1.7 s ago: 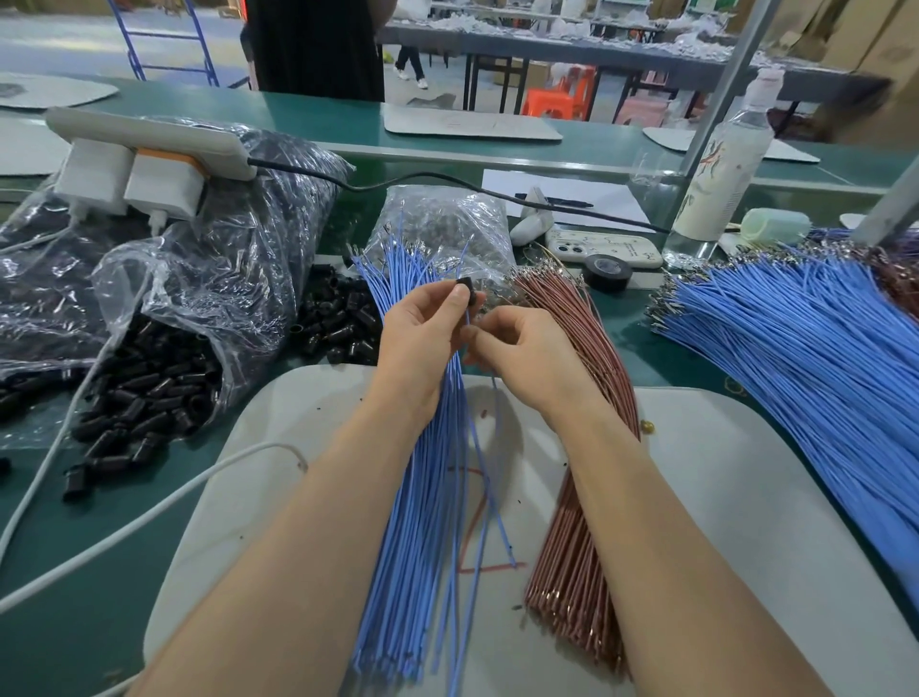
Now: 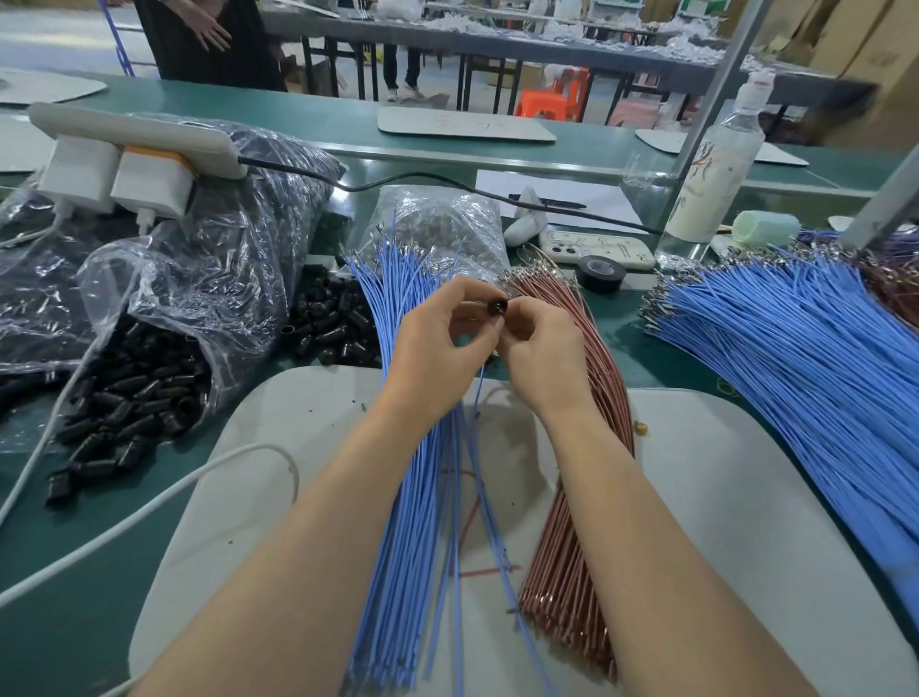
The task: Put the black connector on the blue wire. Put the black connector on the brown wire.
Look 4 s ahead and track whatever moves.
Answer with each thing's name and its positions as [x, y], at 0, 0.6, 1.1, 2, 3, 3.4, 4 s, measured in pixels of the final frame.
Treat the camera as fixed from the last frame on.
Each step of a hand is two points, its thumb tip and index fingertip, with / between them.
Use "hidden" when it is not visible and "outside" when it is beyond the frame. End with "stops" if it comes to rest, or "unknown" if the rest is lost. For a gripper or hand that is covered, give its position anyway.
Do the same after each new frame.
black connector: [497, 306] [394, 252] [453, 284] [491, 297] [494, 313] [492, 306] [487, 300]
single blue wire: [485, 503] [457, 464] [456, 478] [432, 487] [432, 480] [430, 480] [424, 482]
single brown wire: hidden hidden [635, 464] [625, 460] [625, 265] [596, 249] [629, 224]
left hand: [506, 306]/[506, 296] [400, 255]/[412, 257] [452, 288]/[464, 287] [491, 307]/[503, 303] [492, 324]/[495, 315] [489, 320]/[499, 314] [489, 312]/[496, 296]
right hand: [503, 326]/[492, 319] [556, 342]/[584, 316] [584, 306]/[585, 315] [546, 301]/[532, 292] [603, 263]/[598, 256] [521, 289]/[515, 289] [545, 258]/[542, 265]

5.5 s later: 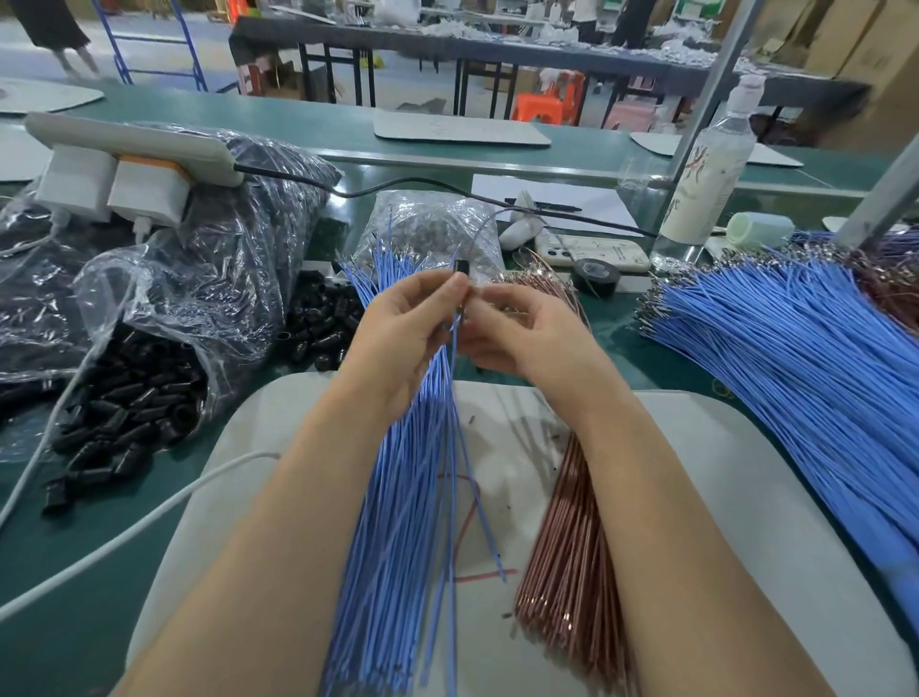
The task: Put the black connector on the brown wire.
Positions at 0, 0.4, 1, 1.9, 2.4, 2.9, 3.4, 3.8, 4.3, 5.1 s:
black connector: [461, 269] [456, 285] [438, 282] [472, 290] [469, 287] [480, 293] [488, 305] [487, 305] [491, 309] [498, 298]
single blue wire: [452, 481] [454, 486] [453, 495] [460, 502] [459, 496] [462, 498] [466, 505] stops
single brown wire: [538, 227] [501, 249] [426, 494] [449, 495] [444, 496] [445, 498] [441, 498] [440, 501] [440, 504] [447, 499]
left hand: [468, 285]/[468, 284] [464, 295]/[461, 298] [440, 285]/[448, 288] [476, 302]/[476, 290] [475, 300]/[475, 275] [484, 308]/[488, 289] [488, 323]/[501, 304] [493, 320]/[499, 300] [497, 324]/[508, 303] [468, 316]/[476, 294]
right hand: [467, 295]/[462, 293] [453, 321]/[463, 287] [405, 366]/[411, 381] [464, 339]/[465, 346] [453, 351]/[458, 360] [467, 327]/[464, 338] [484, 331]/[476, 329] [484, 326]/[474, 323] [490, 323]/[482, 330] [481, 302]/[486, 292]

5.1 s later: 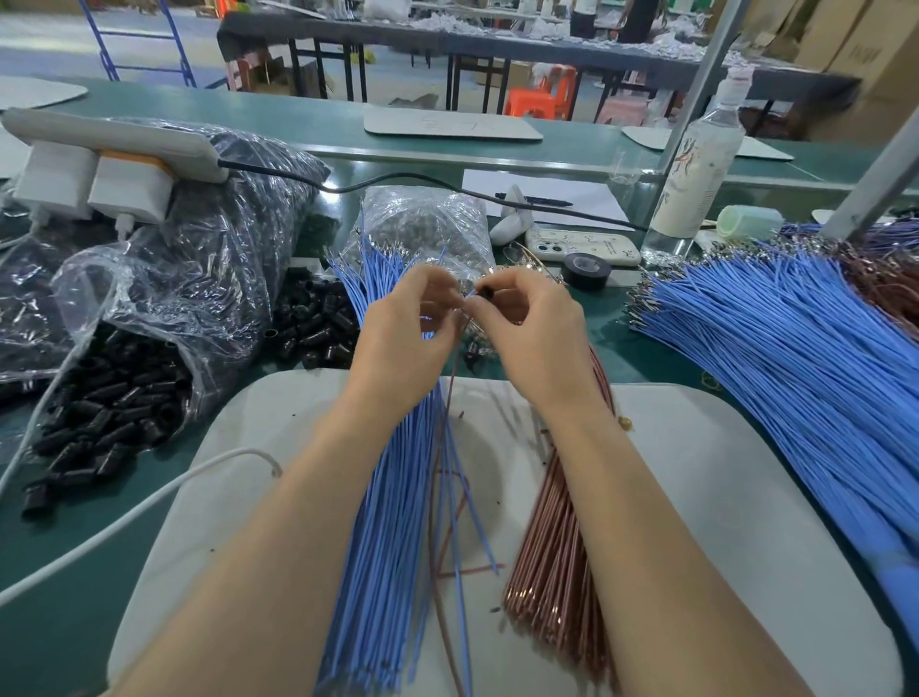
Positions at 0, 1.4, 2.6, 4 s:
left hand: [455, 312]/[462, 290] [448, 316]/[457, 322] [474, 313]/[480, 299] [483, 321]/[489, 301]
right hand: [468, 297]/[473, 288] [463, 303]/[470, 297] [469, 329]/[458, 308] [488, 321]/[478, 325]

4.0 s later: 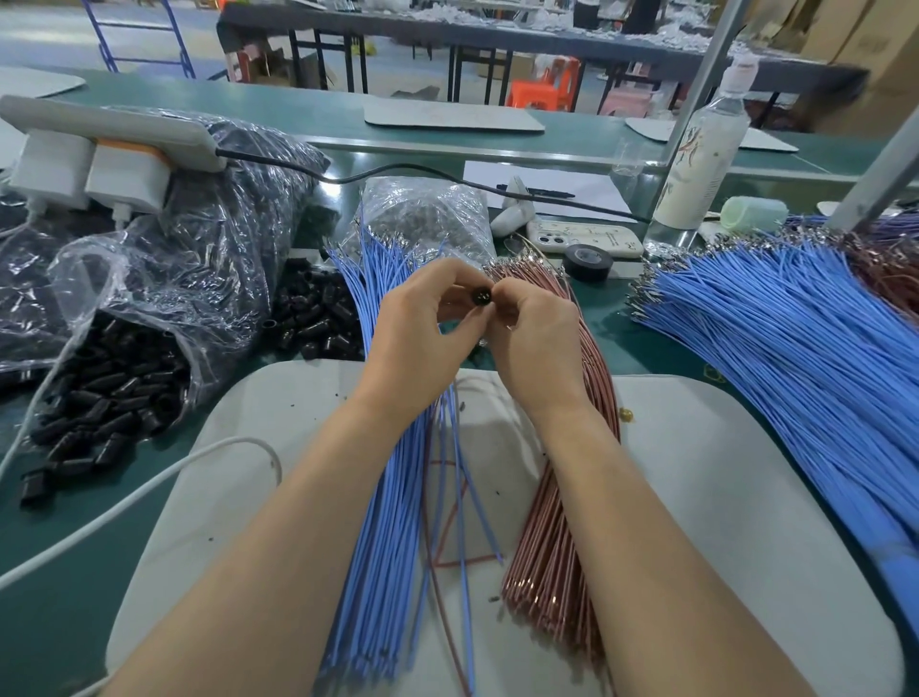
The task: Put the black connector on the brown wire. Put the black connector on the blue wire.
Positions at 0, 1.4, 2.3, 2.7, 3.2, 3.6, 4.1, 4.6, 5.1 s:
black connector: [481, 296] [474, 289] [489, 277] [508, 287] [458, 294] [446, 294] [454, 311] [464, 297] [482, 279]
single blue wire: [459, 496] [459, 496] [460, 494] [550, 422] [443, 483] [447, 481] [457, 503] [456, 501] [470, 495]
single brown wire: [425, 496] [426, 496] [437, 493] [596, 465] [499, 475] [501, 473] [486, 485] stops
left hand: [483, 311]/[490, 291] [487, 305]/[484, 283] [452, 294]/[462, 264] [570, 352]/[570, 428] [460, 309]/[465, 309] [453, 304]/[451, 294] [465, 321]/[471, 306] [458, 316]/[463, 281] [464, 311]/[465, 322]
right hand: [488, 311]/[479, 316] [481, 310]/[471, 320] [487, 276]/[484, 262] [508, 262]/[492, 280] [488, 294]/[479, 299] [494, 339]/[494, 328] [487, 299]/[479, 286] [463, 301]/[465, 288] [468, 290]/[476, 282]

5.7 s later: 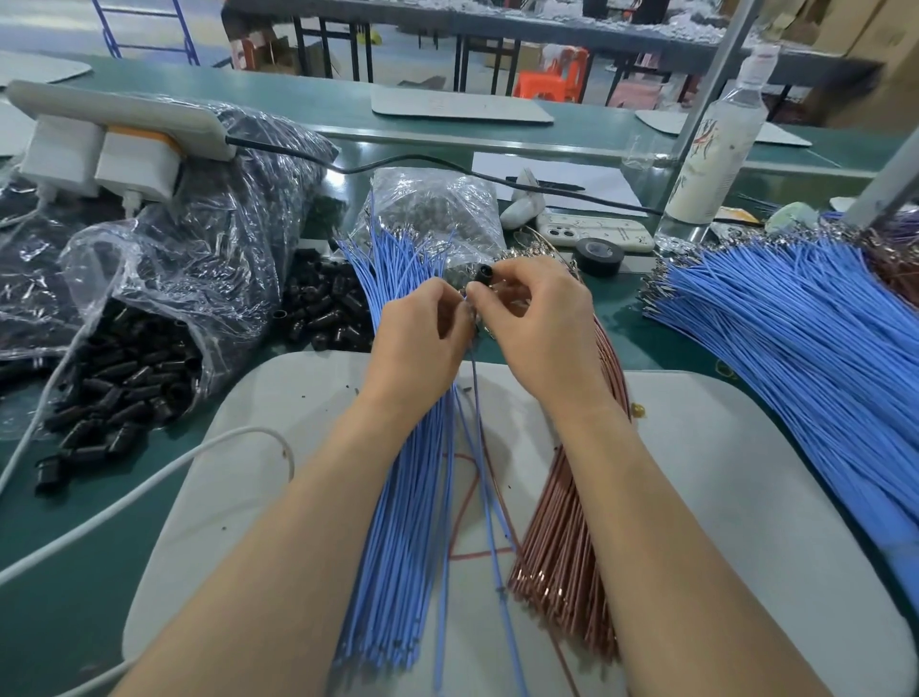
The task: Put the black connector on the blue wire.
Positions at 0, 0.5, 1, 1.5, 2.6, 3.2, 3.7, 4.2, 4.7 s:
black connector: [484, 274] [460, 289] [479, 289] [496, 279] [492, 284] [498, 275] [476, 282] [484, 286] [487, 301]
single brown wire: [492, 477] [511, 476] [501, 475] [497, 477] [494, 477] [494, 478] [484, 483] [497, 478] [500, 483]
left hand: [467, 297]/[462, 313] [470, 301]/[477, 286] [489, 300]/[481, 286] [474, 309]/[475, 302] [472, 315]/[475, 318] [482, 312]/[483, 309] [477, 299]/[482, 275] [493, 299]/[493, 285] [491, 312]/[499, 297]
right hand: [473, 283]/[485, 271] [488, 295]/[487, 293] [492, 305]/[478, 296] [488, 279]/[495, 277] [469, 293]/[485, 309] [479, 280]/[490, 290] [513, 310]/[490, 310] [475, 325]/[472, 325] [490, 316]/[479, 307]

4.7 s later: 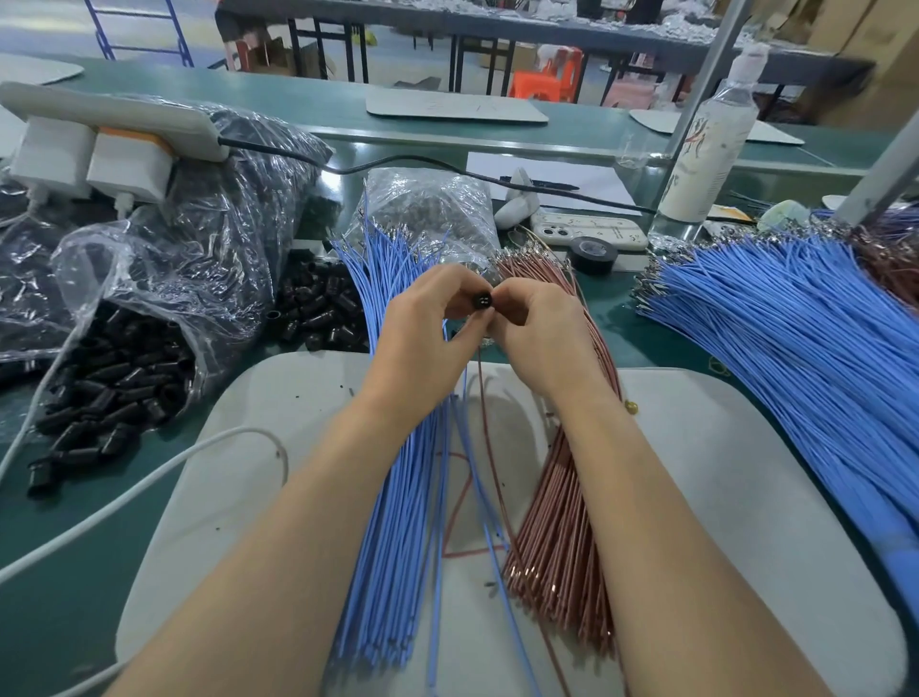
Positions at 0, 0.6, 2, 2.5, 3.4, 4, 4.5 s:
black connector: [481, 300] [480, 297] [478, 288] [477, 285] [433, 276] [452, 293] [456, 297]
single blue wire: [477, 489] [477, 489] [467, 489] [462, 486] [468, 484] [470, 451] [469, 453]
single brown wire: [495, 481] [497, 482] [487, 482] [486, 479] [478, 470] [464, 479] [462, 481]
left hand: [484, 312]/[492, 297] [481, 312]/[492, 289] [459, 305]/[464, 310] [465, 307]/[471, 282] [440, 277]/[434, 267] [458, 303]/[460, 290] [459, 310]/[466, 295]
right hand: [484, 315]/[473, 307] [487, 317]/[473, 310] [464, 293]/[473, 285] [464, 287]/[468, 286] [479, 313]/[463, 302] [488, 290]/[476, 274] [483, 284]/[469, 272]

